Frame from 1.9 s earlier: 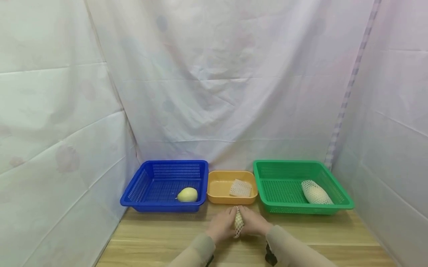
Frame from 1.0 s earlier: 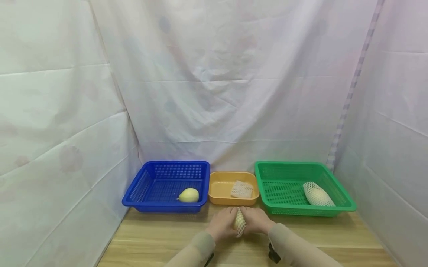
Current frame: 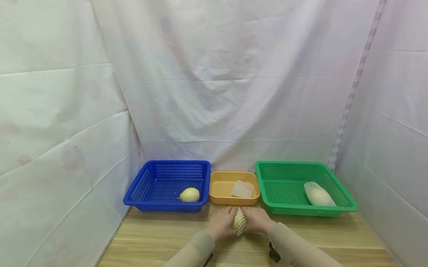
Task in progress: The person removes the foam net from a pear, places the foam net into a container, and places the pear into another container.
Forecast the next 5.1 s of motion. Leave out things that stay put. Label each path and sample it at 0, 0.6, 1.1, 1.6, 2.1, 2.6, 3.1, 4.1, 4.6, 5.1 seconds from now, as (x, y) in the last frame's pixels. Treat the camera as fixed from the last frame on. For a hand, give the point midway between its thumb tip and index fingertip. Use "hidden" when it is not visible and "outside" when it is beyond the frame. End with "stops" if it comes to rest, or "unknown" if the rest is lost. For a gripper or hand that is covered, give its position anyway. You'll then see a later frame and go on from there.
yellow pear: (238, 220) (237, 221) (237, 220) (232, 219) (228, 220) (225, 220) stops
white foam net: (241, 222) (242, 223) (243, 223) (245, 222) (245, 222) (244, 221) (243, 222) (246, 219) (247, 214) (240, 193)
left hand: (238, 222) (239, 224) (237, 223) (234, 223) (230, 223) (226, 224) stops
right hand: (239, 224) (240, 223) (244, 223) (245, 221) (246, 220) (246, 219) (244, 221) (248, 218) (249, 211) (244, 192)

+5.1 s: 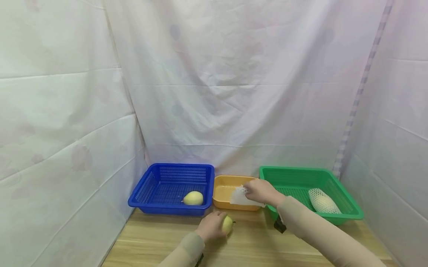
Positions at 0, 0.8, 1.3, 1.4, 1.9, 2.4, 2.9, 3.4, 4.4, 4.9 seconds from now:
white foam net: (243, 197) (230, 191) (229, 194) (229, 194) (228, 194) (228, 193) (228, 191) (227, 189) stops
right hand: (248, 196) (235, 190) (233, 194) (233, 194) (234, 189) (237, 185) (235, 191) (233, 193) (244, 189) (267, 196)

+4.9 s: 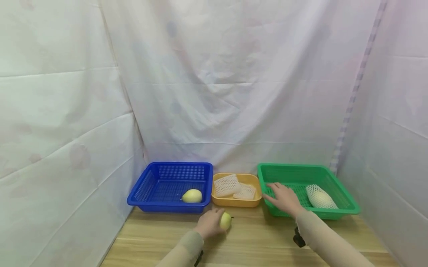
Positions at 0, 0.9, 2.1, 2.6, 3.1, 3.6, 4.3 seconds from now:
yellow pear: (224, 221) (224, 221) (226, 218) (227, 216) (228, 212) (227, 207) (222, 195)
left hand: (225, 223) (225, 223) (229, 220) (229, 216) (231, 213) (229, 209) (225, 196)
right hand: (265, 193) (268, 209) stops

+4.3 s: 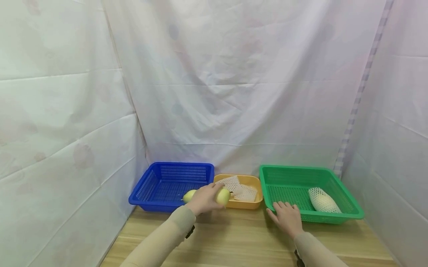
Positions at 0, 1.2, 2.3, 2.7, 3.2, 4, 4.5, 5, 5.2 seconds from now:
yellow pear: (222, 197) (200, 183) (184, 184) (181, 186) (177, 189) (176, 194) stops
left hand: (225, 197) (203, 186) (186, 186) (182, 187) (178, 190) (178, 198) stops

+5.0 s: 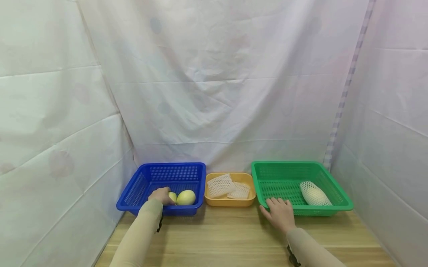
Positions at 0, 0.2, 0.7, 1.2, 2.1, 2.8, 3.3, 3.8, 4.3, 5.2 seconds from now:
left hand: (172, 200) (171, 201) (171, 201) (171, 201) (171, 201) (169, 200) (169, 196) (182, 187) (198, 197) (200, 210)

